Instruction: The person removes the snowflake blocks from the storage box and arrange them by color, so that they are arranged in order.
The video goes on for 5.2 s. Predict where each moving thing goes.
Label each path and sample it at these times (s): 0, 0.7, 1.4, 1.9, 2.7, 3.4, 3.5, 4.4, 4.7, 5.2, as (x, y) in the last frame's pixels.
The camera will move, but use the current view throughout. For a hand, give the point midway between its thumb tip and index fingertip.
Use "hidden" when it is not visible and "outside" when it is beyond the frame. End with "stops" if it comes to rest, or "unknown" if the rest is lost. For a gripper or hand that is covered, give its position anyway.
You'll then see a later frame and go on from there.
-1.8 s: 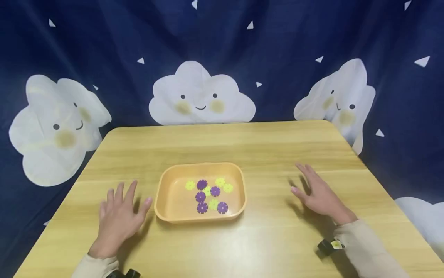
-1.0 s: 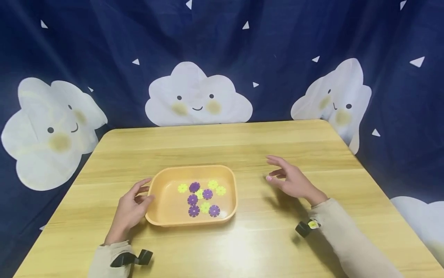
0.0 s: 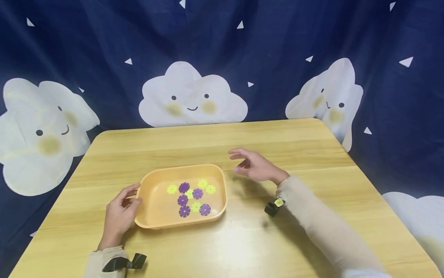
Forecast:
right hand: (229, 161) (206, 162) (192, 175) (189, 185) (193, 193) (192, 195) (193, 195) (192, 192) (189, 191) (191, 187)

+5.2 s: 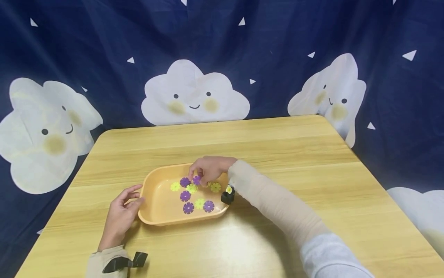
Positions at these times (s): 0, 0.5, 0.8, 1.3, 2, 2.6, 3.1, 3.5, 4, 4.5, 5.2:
purple snowflake block: (196, 180) (206, 173) (214, 167) (225, 162) (238, 161) (246, 164) (247, 166) stops
right hand: (194, 184) (203, 175) (211, 169) (222, 165) (236, 164) (245, 166) (247, 168) (248, 169) (249, 171) (243, 166) (225, 161)

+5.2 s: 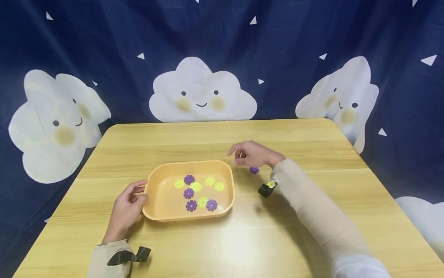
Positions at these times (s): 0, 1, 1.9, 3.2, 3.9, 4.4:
purple snowflake block: (189, 194) (189, 194) (189, 194) (184, 190) (188, 180) (198, 173)
right hand: (230, 160) (199, 170) (189, 187) (183, 192) (185, 183) (194, 177)

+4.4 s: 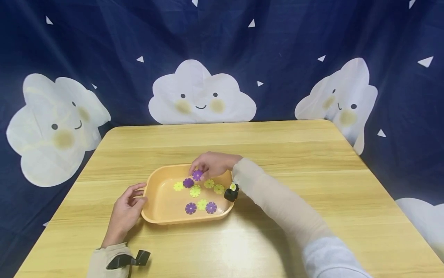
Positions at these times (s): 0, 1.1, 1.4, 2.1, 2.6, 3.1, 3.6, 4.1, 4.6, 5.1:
purple snowflake block: (198, 175) (224, 162) (235, 160) (248, 163) (256, 164) (262, 167) (264, 168) stops
right hand: (193, 179) (222, 164) (232, 163) (246, 165) (254, 166) (260, 169) (262, 171) (262, 173) (263, 173) (260, 170)

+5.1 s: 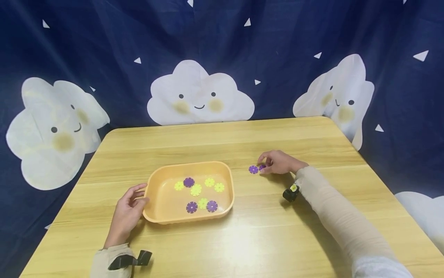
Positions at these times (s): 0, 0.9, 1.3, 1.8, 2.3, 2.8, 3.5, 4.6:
right hand: (259, 169) (240, 161) (231, 161) (216, 166) (201, 174) (194, 179) (186, 183) (184, 190)

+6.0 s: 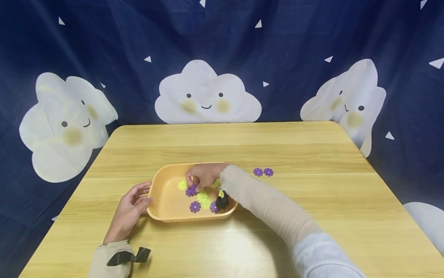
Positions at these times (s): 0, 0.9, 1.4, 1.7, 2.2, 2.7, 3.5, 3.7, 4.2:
purple snowflake block: (194, 188) (201, 178) (210, 171) (218, 166) (234, 163) (248, 164) (261, 166) (264, 166) (270, 166)
right hand: (193, 190) (197, 179) (208, 171) (216, 168) (232, 165) (247, 165) (261, 168) (264, 167) (269, 168)

